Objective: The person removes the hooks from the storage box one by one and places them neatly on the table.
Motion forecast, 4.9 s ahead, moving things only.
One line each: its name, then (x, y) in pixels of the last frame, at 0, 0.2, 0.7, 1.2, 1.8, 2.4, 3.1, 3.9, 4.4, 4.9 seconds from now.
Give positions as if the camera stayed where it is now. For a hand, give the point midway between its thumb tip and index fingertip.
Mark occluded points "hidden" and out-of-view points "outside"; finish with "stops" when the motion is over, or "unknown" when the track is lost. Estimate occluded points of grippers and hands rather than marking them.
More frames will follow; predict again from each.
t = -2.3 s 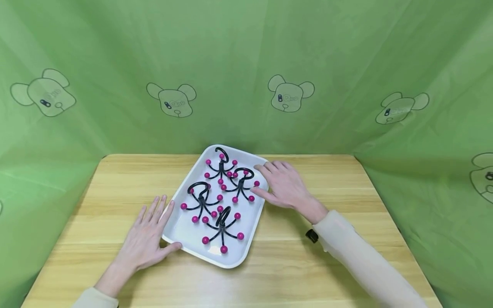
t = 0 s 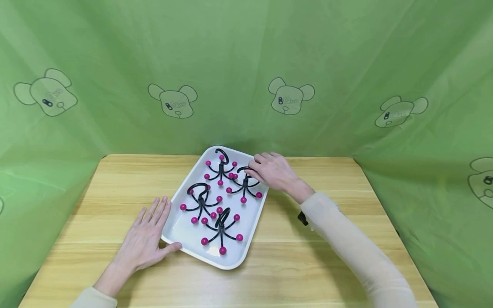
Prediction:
black claw hook with pink ball tips: (245, 184) (246, 182) (252, 176) (264, 172) (280, 170) (295, 172) (295, 176) stops
right hand: (262, 171) (264, 168) (271, 162) (285, 156) (301, 153) (314, 155) (316, 162) (313, 163) (311, 161) (302, 156)

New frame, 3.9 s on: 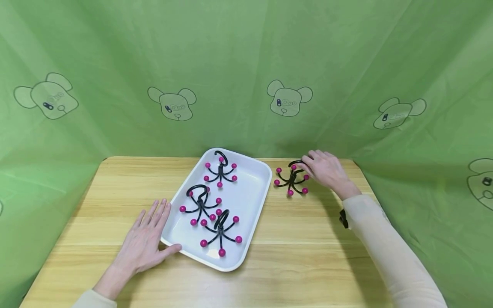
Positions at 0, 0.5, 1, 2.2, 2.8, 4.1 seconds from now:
right hand: (312, 164) (310, 163) (300, 158) (254, 154) (241, 157) (232, 158)

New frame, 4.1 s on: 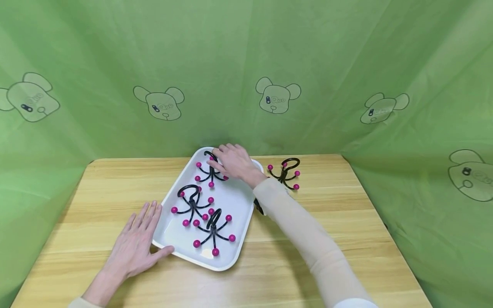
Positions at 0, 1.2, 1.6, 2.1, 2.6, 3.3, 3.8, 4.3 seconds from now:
black claw hook with pink ball tips: (212, 170) (219, 172) (223, 171) (228, 165) (234, 166) (246, 176) (257, 182) (271, 189)
right hand: (223, 156) (230, 157) (235, 155) (242, 149) (250, 150) (265, 159) (278, 166) (293, 172)

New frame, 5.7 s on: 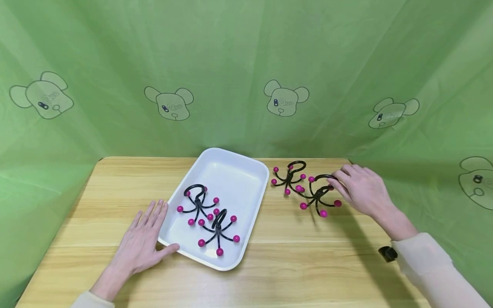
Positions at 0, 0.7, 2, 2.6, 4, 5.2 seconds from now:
black claw hook with pink ball tips: (319, 194) (329, 191) (326, 186) (326, 180) stops
right hand: (341, 180) (352, 176) (346, 171) (346, 166) (332, 162) (265, 192)

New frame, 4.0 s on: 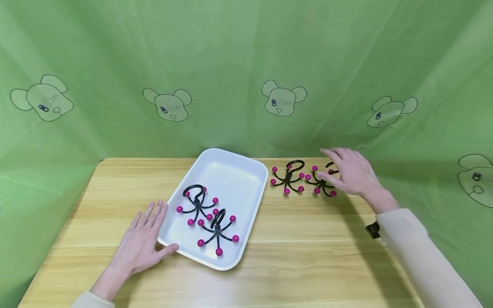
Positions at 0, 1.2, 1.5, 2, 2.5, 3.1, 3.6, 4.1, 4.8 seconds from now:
right hand: (331, 161) (263, 191) (251, 197) (233, 211) (225, 217) (227, 217) stops

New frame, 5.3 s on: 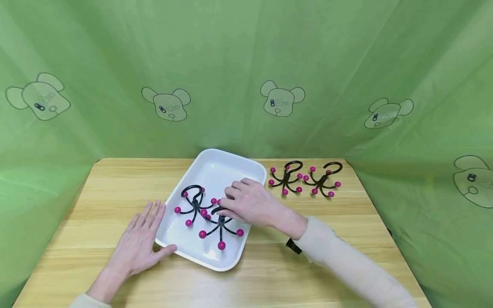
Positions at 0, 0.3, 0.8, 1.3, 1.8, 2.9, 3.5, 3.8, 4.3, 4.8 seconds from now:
black claw hook with pink ball tips: (221, 222) (227, 218) (243, 215) (263, 211) (280, 211) (296, 215) stops
right hand: (235, 209) (242, 203) (261, 200) (283, 195) (300, 195) (317, 204) (317, 204) (314, 203) (295, 196) (260, 195)

